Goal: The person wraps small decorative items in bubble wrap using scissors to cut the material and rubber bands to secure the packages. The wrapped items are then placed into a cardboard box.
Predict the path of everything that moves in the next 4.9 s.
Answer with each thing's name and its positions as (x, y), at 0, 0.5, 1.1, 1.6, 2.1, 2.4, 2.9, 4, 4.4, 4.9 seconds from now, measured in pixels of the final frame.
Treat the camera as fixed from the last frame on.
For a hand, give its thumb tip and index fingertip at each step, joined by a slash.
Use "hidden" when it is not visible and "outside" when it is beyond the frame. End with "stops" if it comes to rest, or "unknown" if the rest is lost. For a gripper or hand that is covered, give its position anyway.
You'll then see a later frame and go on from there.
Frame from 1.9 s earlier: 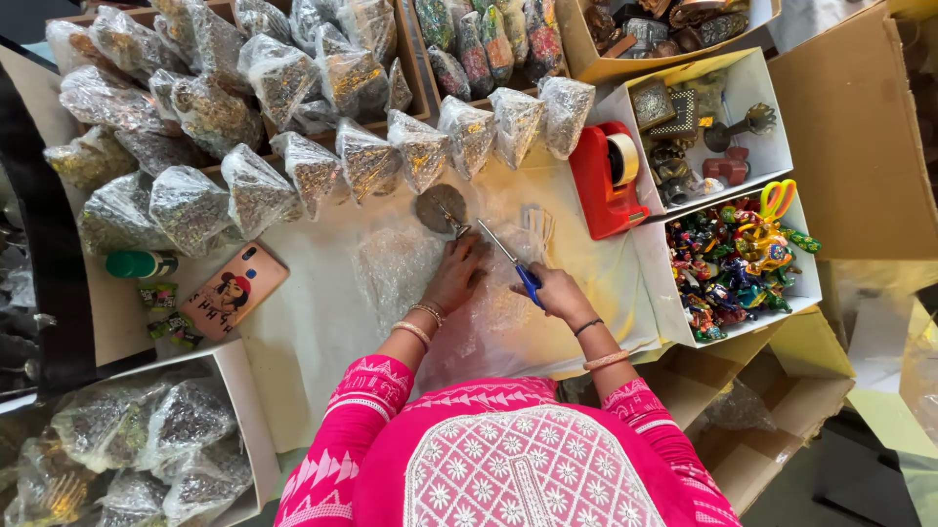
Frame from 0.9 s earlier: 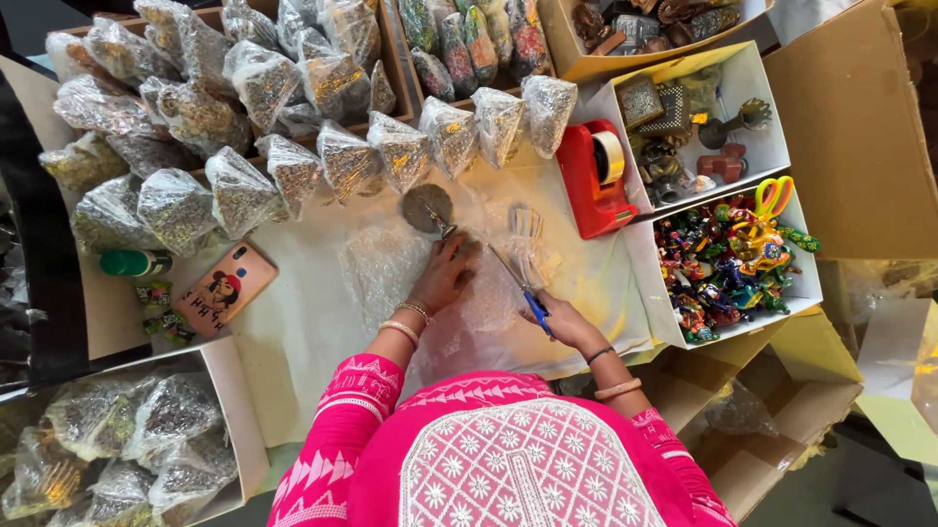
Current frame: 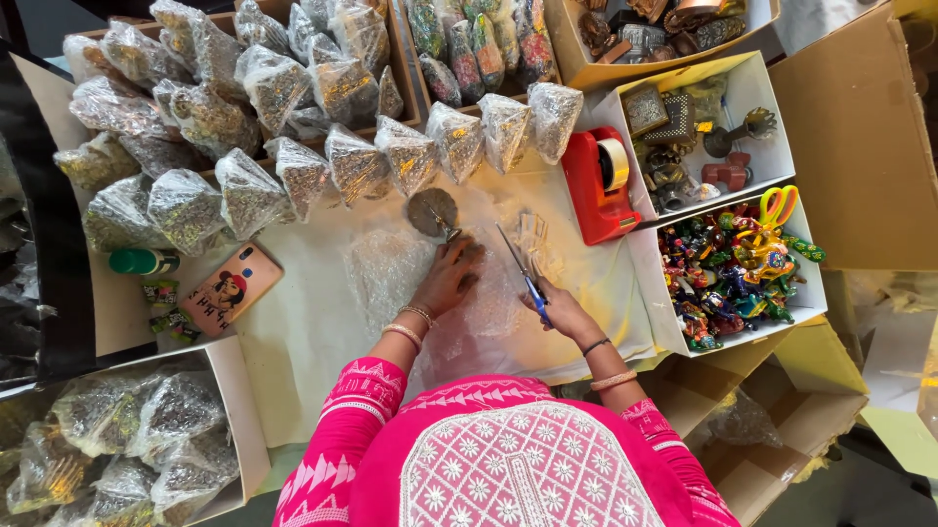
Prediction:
blue-handled scissors: (526, 277) (580, 276) (583, 289) stops
bubble wrap sheet: (416, 284) (416, 283) (410, 294) (404, 297) (397, 283) stops
narrow bubble wrap scrap: (506, 224) (506, 224) (500, 221) (507, 222) (443, 286) (427, 288) (450, 291) hidden hidden hidden
left hand: (474, 280)/(481, 248) (469, 294)/(478, 261) (425, 329)/(427, 298) (419, 312)/(416, 288) (438, 290)/(437, 280) (429, 300)/(423, 285) (429, 310)/(437, 288) (428, 301)/(425, 267) (371, 311)/(363, 288) (352, 305)/(333, 280)
right hand: (520, 297)/(531, 286) (563, 297)/(588, 279) (507, 250)/(510, 203) (543, 218)/(540, 213) (448, 299)/(443, 287) (434, 289)/(432, 271) (450, 295)/(442, 280) (696, 393)/(700, 388) (710, 408)/(712, 408) (789, 406)/(782, 408)

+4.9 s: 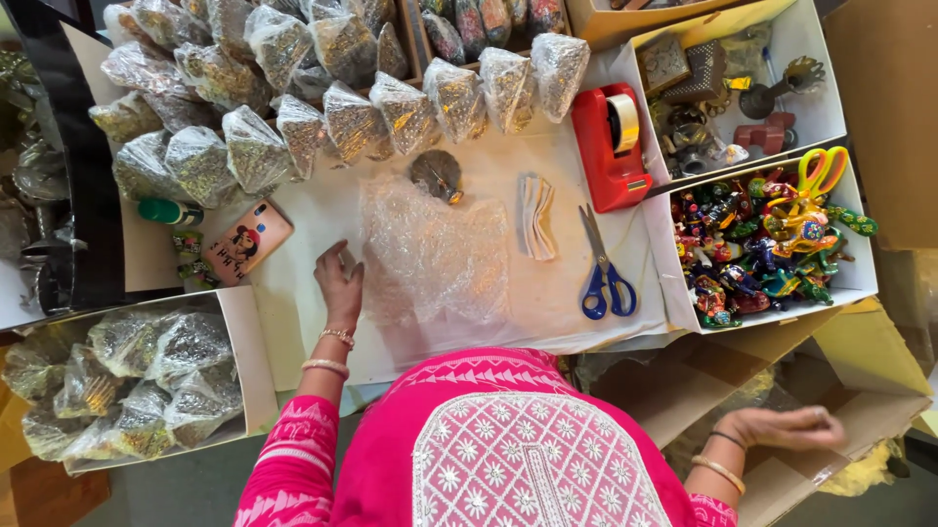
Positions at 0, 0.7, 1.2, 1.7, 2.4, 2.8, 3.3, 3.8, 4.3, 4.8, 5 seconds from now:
bubble wrap sheet: (435, 252) (423, 234) (386, 227) (386, 227) (386, 227) (386, 227) (422, 234) (461, 259) (422, 223) stops
round dark metal ornament: (435, 176) (435, 176) (435, 176) (435, 176) (469, 159) (470, 202) (476, 207) (485, 198) (486, 198) (445, 215) (442, 221)
left hand: (361, 267)/(344, 242) (349, 216)/(348, 214) (347, 280)/(323, 249) (347, 287)/(348, 269) (421, 290)/(422, 248) (429, 271)/(434, 235) (409, 226)/(398, 230) (440, 289)/(448, 279) (377, 241)/(358, 221) (416, 262)/(402, 212) (416, 262)/(402, 211)
right hand: (824, 414)/(817, 415) (475, 206)/(476, 193) (476, 205)/(479, 186) (478, 200)/(478, 185) (467, 172)/(474, 159) (476, 214)/(481, 204) (480, 222)/(486, 211) (489, 214)/(497, 205) (488, 212)/(502, 184) (457, 225)/(452, 219) (455, 233)/(448, 227)

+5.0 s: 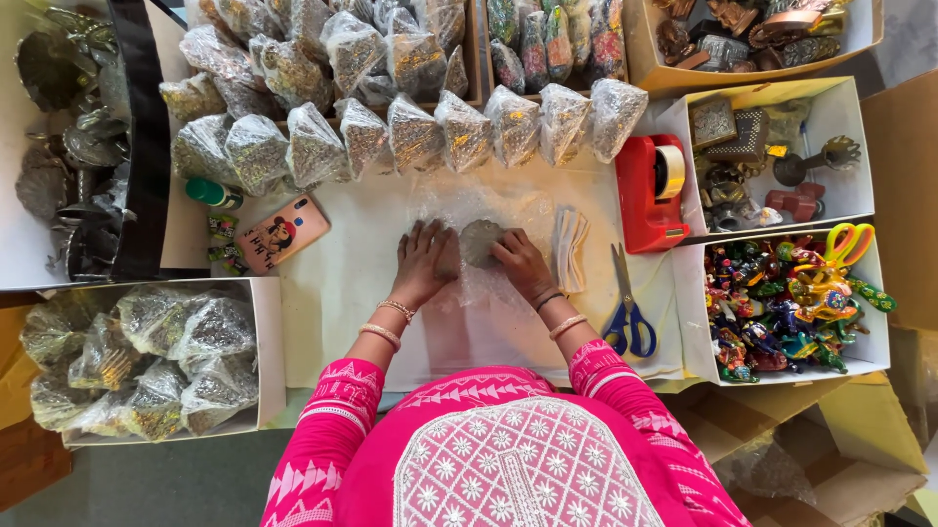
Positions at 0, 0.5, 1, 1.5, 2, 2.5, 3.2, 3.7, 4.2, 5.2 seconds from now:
bubble wrap sheet: (472, 242) (472, 242) (478, 239) (489, 231) (489, 232) (490, 225) (487, 234) (509, 232) stops
left hand: (453, 280)/(448, 230) (425, 279)/(385, 244) (461, 278)/(451, 245) (498, 248)/(490, 230) (498, 264)/(506, 238) (497, 267)/(505, 228) (467, 218)/(455, 194) (503, 230)/(500, 226) (497, 275)/(507, 254) (489, 273)/(507, 254)
right hand: (499, 258)/(495, 251) (489, 272)/(492, 259) (489, 266)/(488, 246) (506, 254)/(508, 228) (514, 246)/(524, 231) (498, 263)/(498, 243) (500, 268)/(496, 244) (502, 260)/(499, 240) (520, 244)/(518, 229) (523, 216)/(535, 198)

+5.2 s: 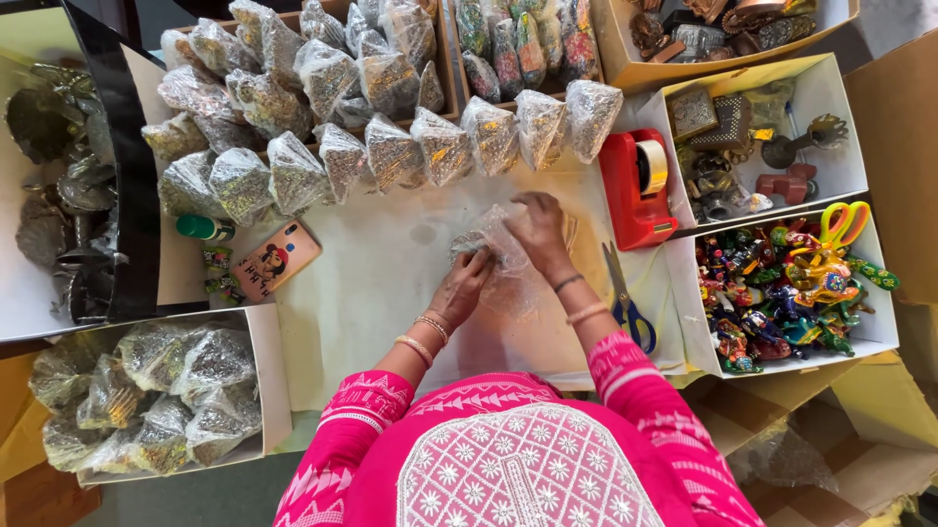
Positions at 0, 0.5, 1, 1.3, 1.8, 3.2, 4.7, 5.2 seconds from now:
bubble wrap sheet: (495, 243) (487, 253) (486, 248) (483, 269) (496, 267) (489, 264) (496, 263) (508, 269)
round dark metal ornament: (473, 246) (470, 245) (476, 245) (480, 266) (482, 272) hidden hidden hidden
left hand: (477, 279)/(493, 258) (475, 276)/(493, 258) (477, 276)/(488, 259) (462, 261)/(487, 247) (463, 264)/(492, 254) (485, 282)/(490, 257) (492, 278)/(496, 254) (491, 271)/(496, 252)
right hand: (505, 220)/(515, 200) (499, 242)/(497, 239) (500, 279)/(495, 257) (509, 275)/(493, 255) (479, 314)/(484, 290) (498, 275)/(491, 261) (494, 260)/(500, 253) (516, 298)/(500, 274)

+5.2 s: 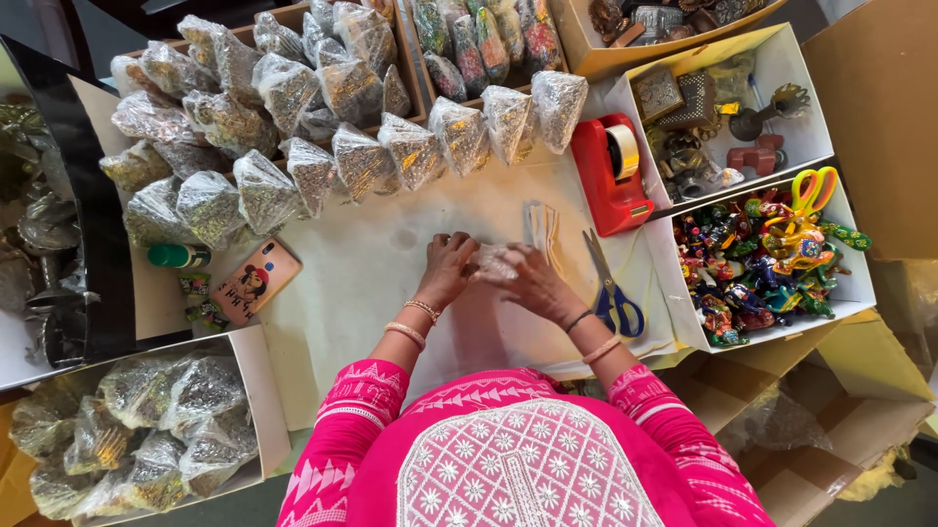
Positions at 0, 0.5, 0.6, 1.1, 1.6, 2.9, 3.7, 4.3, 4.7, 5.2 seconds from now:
blue-handled scissors: (608, 285) (608, 285) (608, 285) (608, 285) (608, 285) (608, 285) (609, 296) (549, 336) (563, 300) (613, 286)
bubble wrap sheet: (491, 263) (485, 259) (487, 256) (486, 258) (488, 254) (499, 247) stops
right hand: (502, 292)/(483, 270) (497, 261)/(501, 253) (499, 251)/(504, 242) (500, 246)/(503, 238) (497, 249)/(496, 242) (511, 250)/(517, 222) (599, 336)/(623, 299) (536, 362)/(551, 342) (543, 326)/(573, 309) (553, 304)/(564, 262)

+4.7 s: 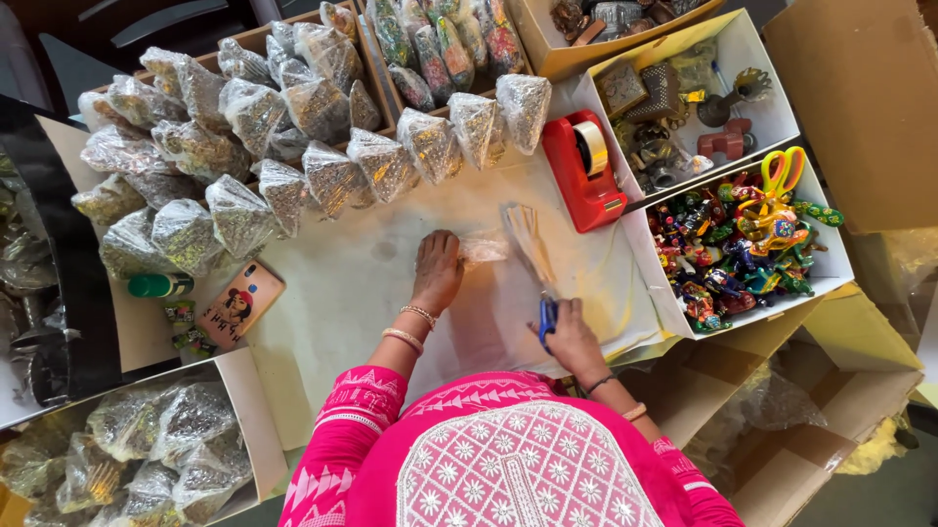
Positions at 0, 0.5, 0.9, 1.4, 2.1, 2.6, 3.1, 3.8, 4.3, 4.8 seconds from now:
blue-handled scissors: (544, 297) (587, 278) stops
bubble wrap sheet: (479, 249) (479, 247) (466, 252) (475, 241) (481, 245) (477, 249) (477, 246) (467, 244) (464, 247) (457, 248)
left hand: (459, 263)/(458, 242) (459, 264)/(459, 247) (459, 262)/(457, 245) (451, 267)/(475, 246) (455, 266)/(478, 249) (456, 266)/(480, 251) (467, 260)/(471, 240) (461, 261)/(459, 234) (458, 266)/(456, 234) (456, 263)/(445, 246)
right hand: (530, 325)/(558, 306) (537, 302)/(543, 259) (474, 248)/(483, 245) (487, 235)/(491, 227) (578, 297)/(585, 287) (487, 256)/(479, 237) (474, 254)/(478, 239) (470, 250)/(470, 231) (459, 256)/(468, 236) (458, 254)/(468, 241)

